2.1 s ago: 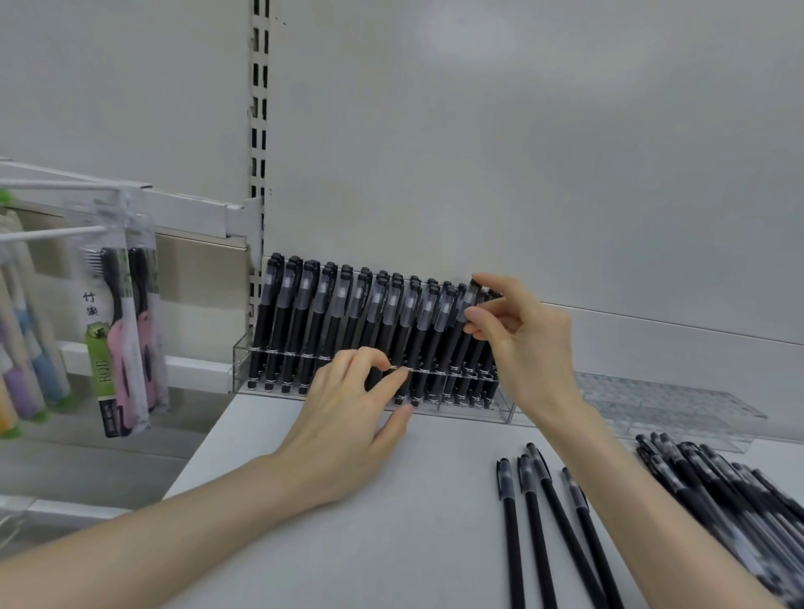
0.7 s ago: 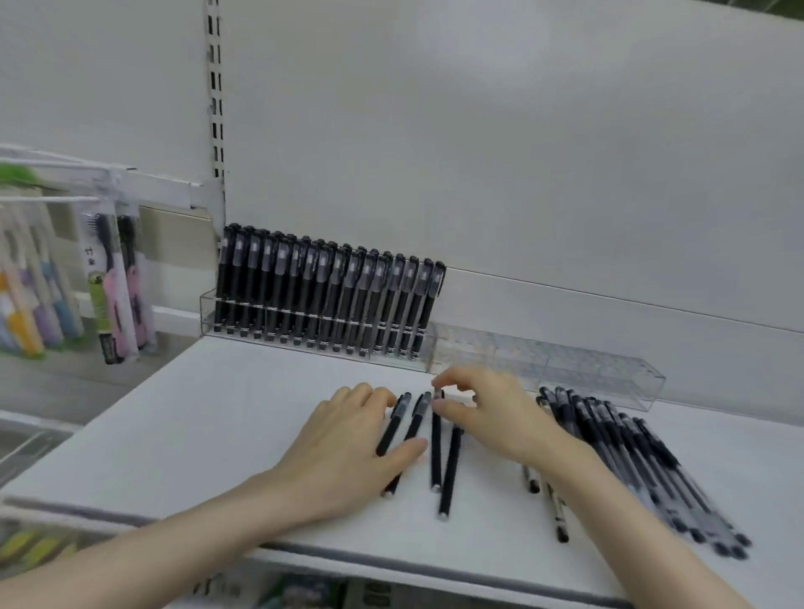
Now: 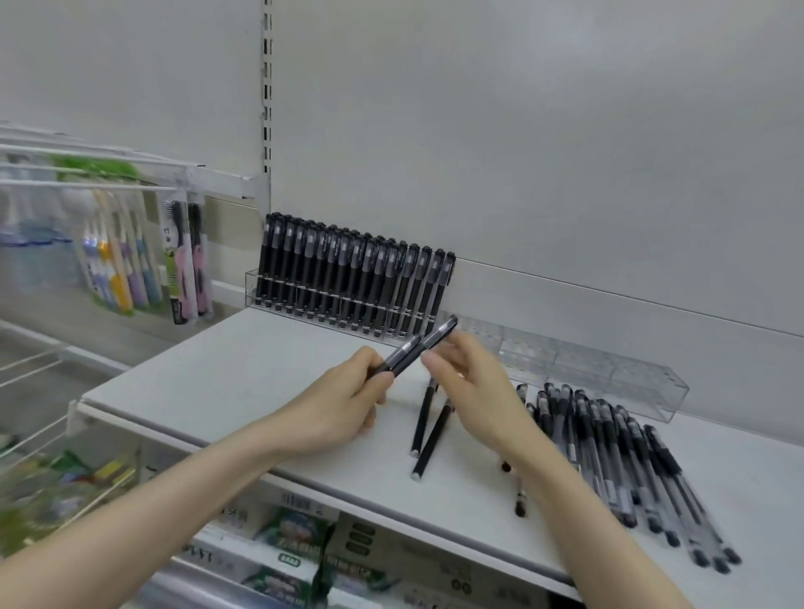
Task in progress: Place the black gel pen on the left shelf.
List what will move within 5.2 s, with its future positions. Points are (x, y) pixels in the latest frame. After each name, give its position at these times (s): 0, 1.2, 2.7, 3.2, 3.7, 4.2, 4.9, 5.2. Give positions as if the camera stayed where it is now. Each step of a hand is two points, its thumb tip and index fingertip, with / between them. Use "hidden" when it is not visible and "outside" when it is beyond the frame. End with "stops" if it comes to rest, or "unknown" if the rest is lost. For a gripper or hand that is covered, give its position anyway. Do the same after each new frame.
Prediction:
black gel pen: (391, 362) (363, 277) (413, 281) (415, 290) hidden hidden hidden hidden
black gel pen: (417, 350) (393, 281) hidden hidden hidden hidden hidden hidden
black gel pen: (425, 412) (425, 412) (425, 412) (425, 412) (425, 412) (406, 353) (383, 278) (388, 261)
black gel pen: (436, 433) (436, 433) (436, 433) (436, 433) (436, 433) (419, 418) (427, 284) (420, 256)
left hand: (392, 368)/(386, 385) (353, 273)/(362, 287) (368, 321)/(375, 312) (368, 320)/(372, 320) (442, 412)/(412, 407) (423, 422)/(406, 431) (381, 305)/(383, 317) (376, 283)/(378, 298)
right hand: (422, 350)/(417, 336) (401, 258)/(407, 233) (419, 252)/(425, 233) (423, 268)/(428, 248) (436, 372)/(455, 370) (420, 392)/(446, 370) (434, 261)/(456, 231) (435, 239)/(449, 208)

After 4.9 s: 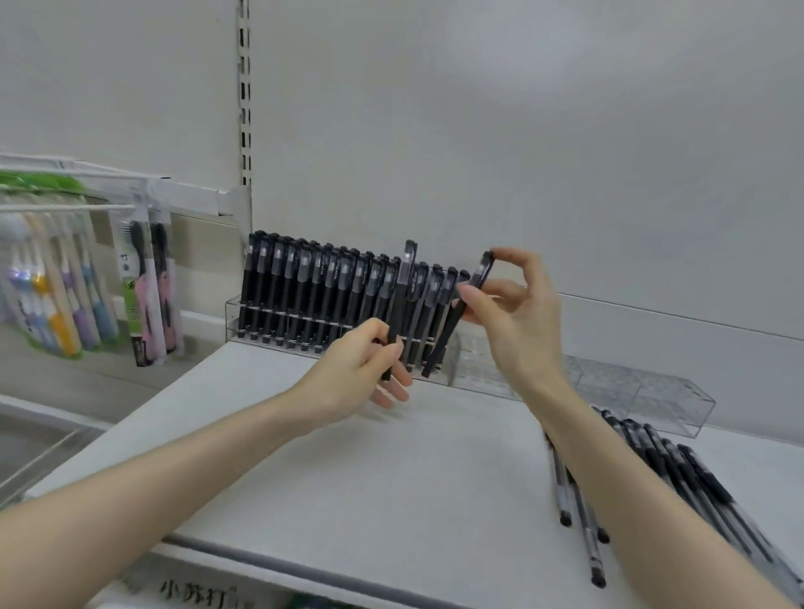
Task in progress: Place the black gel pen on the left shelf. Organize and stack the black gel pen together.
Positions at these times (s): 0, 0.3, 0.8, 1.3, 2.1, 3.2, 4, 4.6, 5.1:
black gel pen: (398, 305) (398, 283) (395, 293) (396, 296) (456, 298) (448, 316) (454, 321) hidden hidden
black gel pen: (457, 314) (444, 280) (434, 307) (430, 312) hidden hidden hidden hidden hidden
left hand: (400, 338)/(401, 350) (389, 310)/(390, 327) (383, 320)/(381, 340) (385, 321)/(383, 341) (402, 360)/(410, 347) (393, 368)/(400, 343) (450, 406)/(439, 407) (628, 477)/(558, 438) (578, 444)/(574, 463)
right hand: (461, 286)/(484, 251) (456, 260)/(475, 226) (440, 292)/(451, 262) (449, 298)/(446, 271) (472, 277)/(486, 245) (460, 297)/(459, 266) (512, 327)/(510, 324) (631, 452)/(606, 419) (632, 450)/(607, 421)

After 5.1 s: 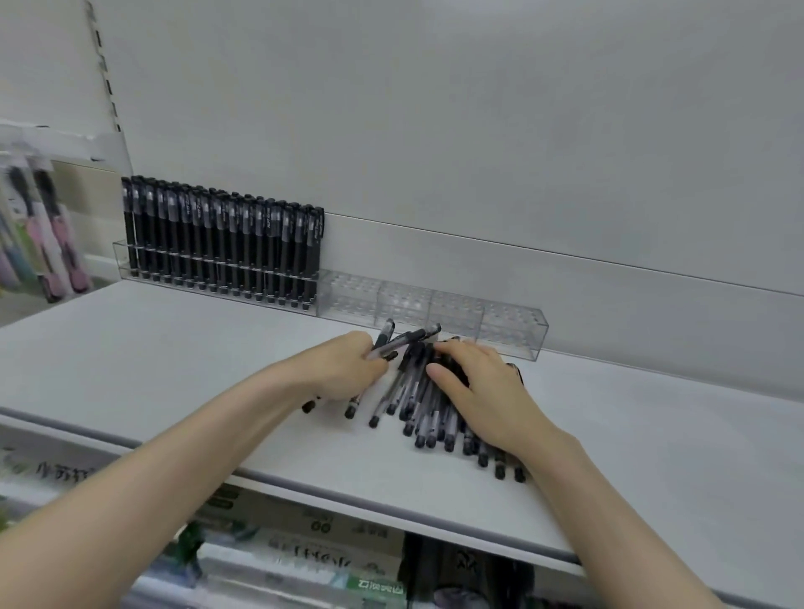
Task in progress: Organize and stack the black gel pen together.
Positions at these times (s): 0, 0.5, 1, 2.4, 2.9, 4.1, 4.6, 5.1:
clear-barrel black gel pen: hidden (385, 311) (350, 257) (341, 254) hidden (330, 247) stops
clear-barrel black gel pen: hidden hidden (323, 255) (308, 254) (321, 260) (349, 253) hidden hidden
clear-barrel black gel pen: hidden hidden (314, 253) (298, 251) (315, 244) (297, 248) (324, 253) (331, 248)
clear-barrel black gel pen: (387, 348) (380, 284) (320, 222) (300, 221) (312, 231) (301, 217) (318, 239) (319, 242)
left hand: (386, 355)/(371, 368) (383, 320)/(398, 313) (321, 256)/(331, 263) (297, 250)/(305, 269) (311, 262)/(319, 276) (293, 244)/(297, 271) (311, 259)/(323, 279) (317, 274)/(309, 285)
right hand: (430, 358)/(430, 340) (387, 299)/(396, 292) (357, 220)/(368, 196) (344, 219)/(345, 208) (326, 233)/(335, 219) (356, 226)/(356, 208) (330, 236)/(342, 217) (329, 230)/(344, 201)

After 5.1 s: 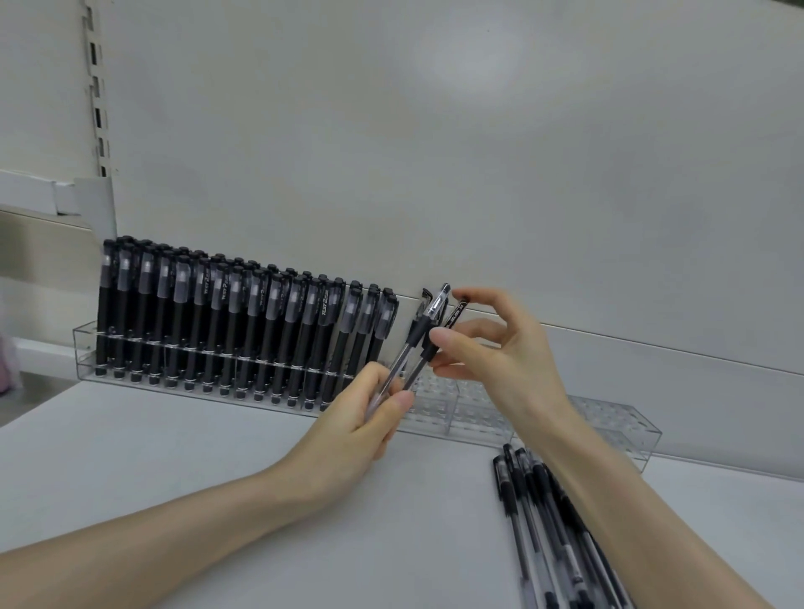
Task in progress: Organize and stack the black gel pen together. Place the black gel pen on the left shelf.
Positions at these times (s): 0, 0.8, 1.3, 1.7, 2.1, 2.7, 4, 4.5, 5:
clear-barrel black gel pen: (430, 353) (448, 337) (442, 350) stops
clear-barrel black gel pen: (410, 343) (405, 343) (409, 337) (411, 337) (432, 349) (437, 358) (456, 353) stops
left hand: (408, 388)/(398, 404) (376, 362)/(397, 385) (377, 359)/(405, 378) (377, 359)/(406, 378) (405, 386)/(421, 404) (439, 419)/(403, 409) (420, 444)/(408, 400) (550, 508)/(507, 471) (591, 530)/(549, 520)
right hand: (432, 330)/(445, 291) (460, 315)/(470, 280) (457, 322)/(455, 294) (457, 325)/(452, 296) (449, 323)/(453, 301) (446, 333)/(448, 305) (465, 329)/(465, 296) (550, 420)/(543, 420) (583, 498)/(551, 450)

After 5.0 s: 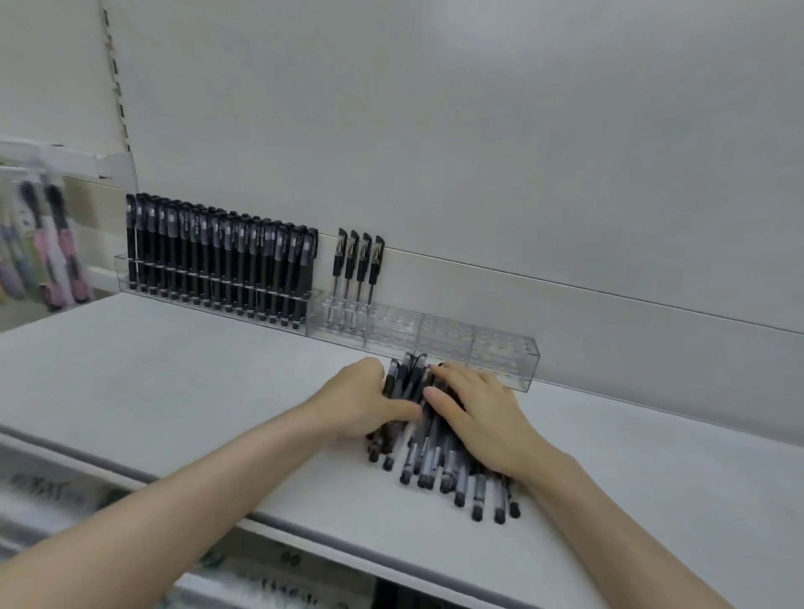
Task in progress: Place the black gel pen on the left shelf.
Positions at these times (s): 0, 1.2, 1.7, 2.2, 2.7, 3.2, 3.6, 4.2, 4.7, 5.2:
clear-barrel black gel pen: hidden (402, 271) (399, 254) (390, 276) (385, 286) stops
clear-barrel black gel pen: hidden (357, 291) (352, 287) (352, 284) (363, 282) (397, 268) (403, 268) (397, 289) stops
clear-barrel black gel pen: hidden (364, 266) (352, 267) (351, 267) (357, 271) (363, 281) (353, 275) (354, 278) (373, 303) (421, 255)
left hand: (423, 405)/(395, 396) (350, 285)/(362, 295) (337, 283)/(346, 295) (335, 281)/(345, 295) (341, 285)/(354, 294) (344, 299)/(359, 305) (336, 286)/(338, 305) (335, 286)/(348, 304) (363, 323)/(373, 319) (356, 336)/(372, 317)
right hand: (427, 384)/(427, 357) (410, 243)/(432, 214) (401, 234)/(412, 203) (396, 256)/(394, 230) (367, 255)/(380, 243) (398, 242)/(419, 218) (399, 245)/(409, 220) (400, 261)/(402, 241) (374, 275)/(388, 254) (425, 230)/(438, 205)

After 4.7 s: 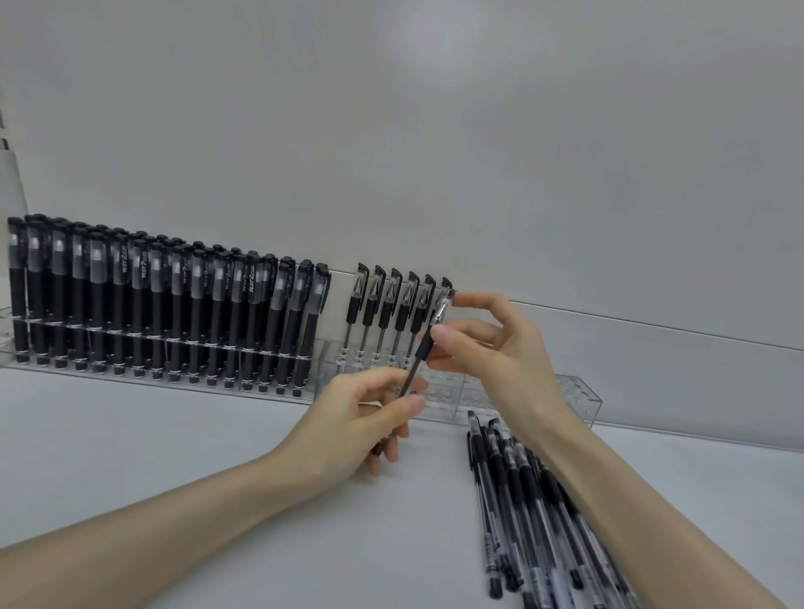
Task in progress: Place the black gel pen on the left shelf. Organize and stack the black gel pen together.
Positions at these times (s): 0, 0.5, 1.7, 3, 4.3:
clear-barrel black gel pen: (418, 360) (479, 297) (445, 338) stops
clear-barrel black gel pen: hidden hidden hidden (494, 514) (487, 307)
clear-barrel black gel pen: hidden hidden hidden (499, 529) (431, 318)
left hand: (421, 394)/(432, 386) (408, 410)/(411, 376) (408, 419)/(405, 380) (499, 483)/(497, 495) (426, 336)/(432, 340)
right hand: (435, 330)/(445, 299) (489, 267)/(514, 238) (455, 312)/(456, 281) (559, 481)/(524, 435) (500, 288)/(511, 255)

